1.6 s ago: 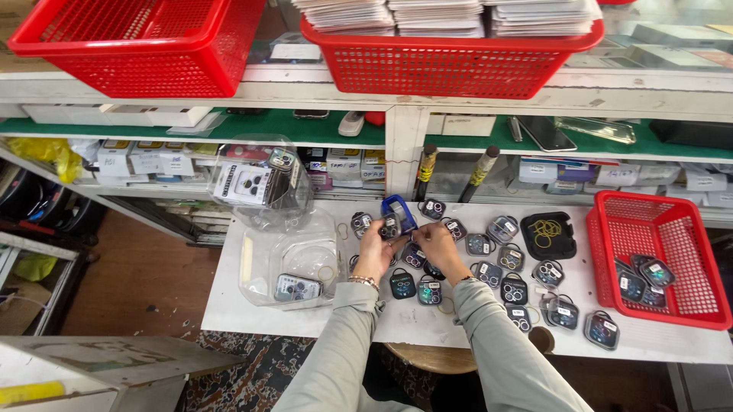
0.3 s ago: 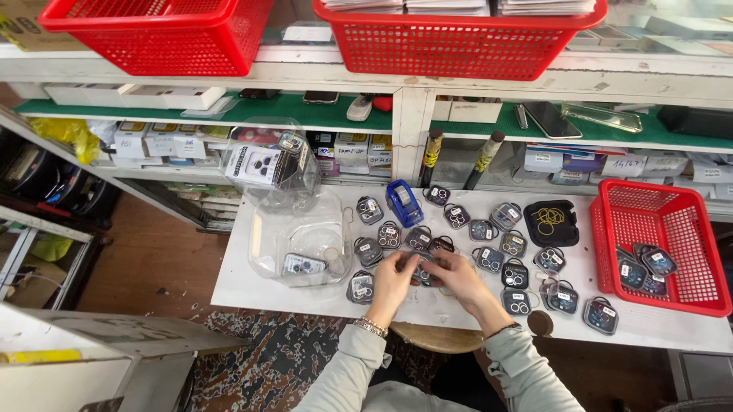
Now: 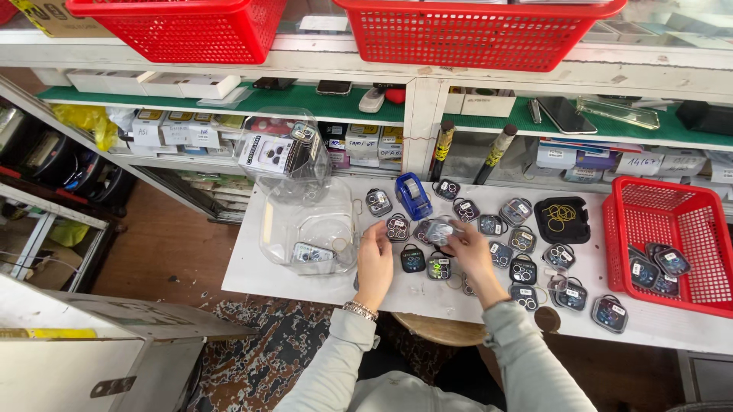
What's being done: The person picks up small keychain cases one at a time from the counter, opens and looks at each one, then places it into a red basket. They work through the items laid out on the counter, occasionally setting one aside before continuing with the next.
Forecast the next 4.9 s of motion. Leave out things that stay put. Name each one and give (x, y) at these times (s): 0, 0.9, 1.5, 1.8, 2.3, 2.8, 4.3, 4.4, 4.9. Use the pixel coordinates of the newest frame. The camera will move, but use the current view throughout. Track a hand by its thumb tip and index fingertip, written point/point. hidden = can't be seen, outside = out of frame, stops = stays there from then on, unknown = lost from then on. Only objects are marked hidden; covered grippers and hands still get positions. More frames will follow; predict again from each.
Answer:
clear lens-ring case with blue insert: (436, 231) (474, 229) (499, 227) stops
clear lens-ring case with purple insert: (465, 209) (473, 208) (466, 224) (458, 245) (454, 247) (465, 247) (431, 235) (410, 229) (429, 234)
left hand: (386, 238)/(384, 225) (440, 233)/(443, 228) (451, 225)/(458, 220) (451, 233)/(460, 232) (452, 229)/(459, 234) (460, 235)/(463, 232) (389, 213)/(394, 208) (392, 219)/(394, 212) (414, 218)/(415, 216)
right hand: (446, 235)/(450, 220) (463, 222)/(487, 205) (468, 238)/(479, 208) (481, 244)/(472, 238) (475, 260)/(470, 245) (472, 256)/(481, 251) (446, 240)/(448, 234) (425, 231)/(429, 225) (465, 212)/(477, 198)

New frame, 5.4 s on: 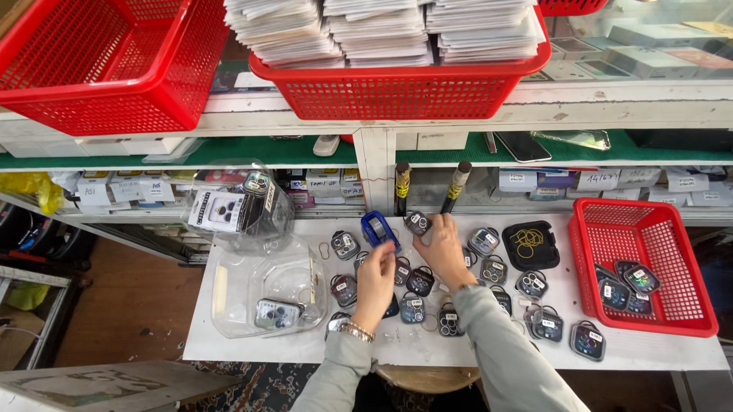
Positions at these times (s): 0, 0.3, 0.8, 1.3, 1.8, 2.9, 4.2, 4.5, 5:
black-backed keychain case: (418, 222) (430, 250) (461, 297) (452, 305) (447, 327) (432, 315) (433, 289) (434, 293) (439, 291)
left hand: (393, 254)/(393, 244) (411, 250)/(426, 240) (445, 311)/(457, 285) (436, 308)/(448, 284) (443, 328)/(451, 311) (425, 320)/(436, 302) (429, 307)/(417, 276) (427, 310)/(423, 282) (423, 300)/(423, 281)
right hand: (414, 237)/(427, 216) (427, 275)/(449, 246) (450, 323)/(484, 295) (448, 336)/(470, 298) (453, 348)/(448, 314) (436, 348)/(428, 304) (444, 314)/(448, 279) (445, 314)/(449, 280) (448, 316)/(458, 282)

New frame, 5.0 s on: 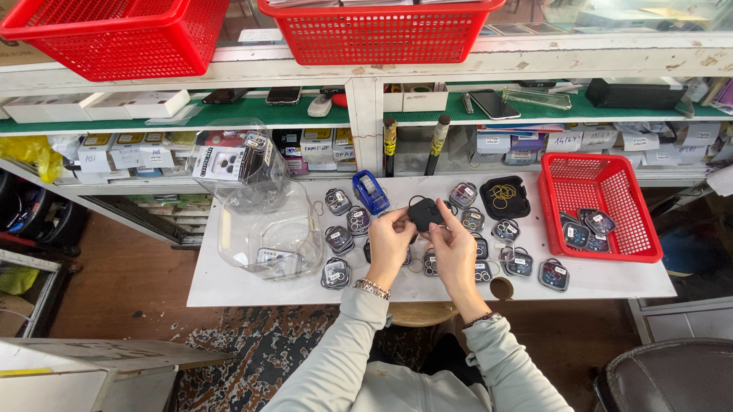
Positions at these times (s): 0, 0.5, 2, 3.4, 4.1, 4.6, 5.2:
black-backed keychain case: (425, 214) (425, 211) (439, 208) (413, 232) (402, 233) (406, 230) (407, 224)
left hand: (412, 221)/(411, 207) (415, 217)/(413, 206) (397, 213)/(401, 216) (394, 242)/(390, 255) (399, 242)/(386, 207) (415, 246)/(409, 209) (414, 242)/(409, 206)
right hand: (433, 227)/(441, 200) (431, 226)/(441, 199) (451, 213)/(443, 207) (422, 237)/(427, 232) (415, 246)/(410, 222) (414, 238)/(408, 213) (412, 237)/(412, 207)

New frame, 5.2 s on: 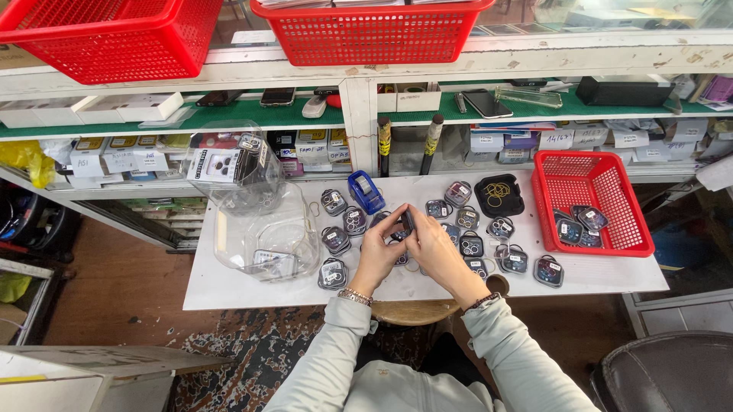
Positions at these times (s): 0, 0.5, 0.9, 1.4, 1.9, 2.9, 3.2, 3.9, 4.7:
black-backed keychain case: (407, 222) (401, 222) (404, 235) (416, 241) (423, 241) stops
clear lens-ring case with white label: hidden hidden hidden hidden (444, 231) (400, 213) (408, 198) stops
keychain case with silver rings: (355, 220) (355, 220) (355, 220) (355, 220) (355, 220) (355, 220) (358, 220) (392, 218) (408, 219)
left hand: (413, 239)/(407, 203) (403, 236)/(394, 208) (404, 245)/(399, 220) (421, 244)/(414, 221) (421, 246)/(413, 221) (399, 233)/(389, 193) (362, 232)/(352, 198) (383, 216)/(393, 210) (403, 222)/(403, 200)
right hand: (411, 234)/(411, 205) (429, 225)/(425, 197) (441, 239)/(433, 212) (440, 245)/(440, 238) (441, 238)/(442, 232) (408, 206)/(409, 202) (409, 189)/(415, 186) (404, 218)/(404, 205) (417, 233)/(412, 214)

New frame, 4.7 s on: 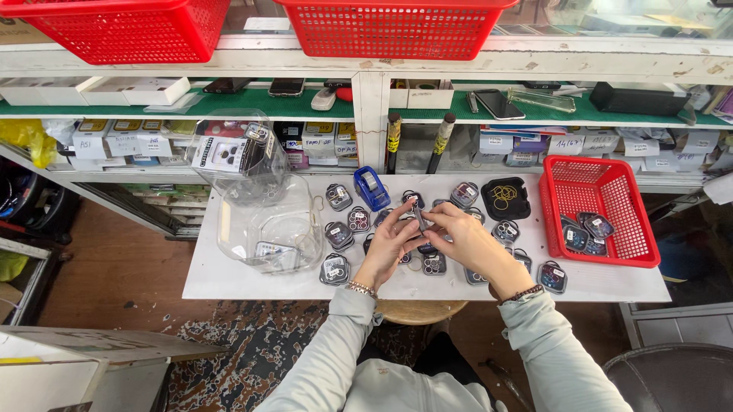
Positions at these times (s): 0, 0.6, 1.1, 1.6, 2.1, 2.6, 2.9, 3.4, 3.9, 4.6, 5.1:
keychain case with silver rings: (418, 219) (420, 217) (419, 220) (408, 222) (413, 212) (416, 209) (420, 214) (423, 218) (421, 215) (414, 233) (422, 237)
left hand: (414, 222)/(414, 200) (419, 229)/(415, 201) (399, 211)/(416, 212) (403, 229)/(402, 204) (417, 222)/(417, 197) (407, 206)/(417, 196) (414, 213)/(418, 200) (432, 238)/(425, 200) (426, 229)/(422, 203) (401, 237)/(416, 214) (410, 239)/(424, 221)
right hand: (428, 235)/(424, 215) (430, 228)/(426, 211) (428, 229)/(425, 211) (452, 226)/(445, 220) (436, 214)/(434, 190) (429, 221)/(425, 205) (431, 226)/(427, 211) (434, 220)/(432, 210) (425, 220)/(428, 210) (446, 206)/(437, 202) (430, 225)/(428, 217)

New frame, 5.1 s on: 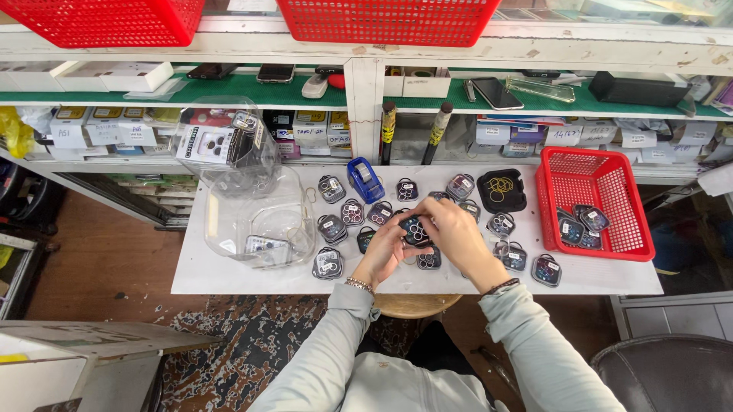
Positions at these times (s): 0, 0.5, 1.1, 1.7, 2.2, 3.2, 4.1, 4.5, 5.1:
keychain case with silver rings: (415, 230) (405, 226) (399, 228) (382, 219) (383, 224) (378, 218) (378, 216) (394, 221) (402, 225)
left hand: (403, 233)/(417, 214) (394, 229)/(408, 208) (391, 228)/(403, 209) (370, 224)/(382, 202) (377, 220)/(382, 205) (372, 224)/(377, 201) (371, 226)/(374, 198) (386, 232)/(392, 205) (395, 236)/(403, 207)
right hand: (423, 219)/(422, 212) (425, 226)/(421, 212) (412, 224)/(413, 210) (421, 231)/(420, 220) (421, 234)/(422, 228) (420, 232)/(421, 221) (424, 237)/(424, 228) (412, 214)/(411, 207) (414, 217)/(402, 205)

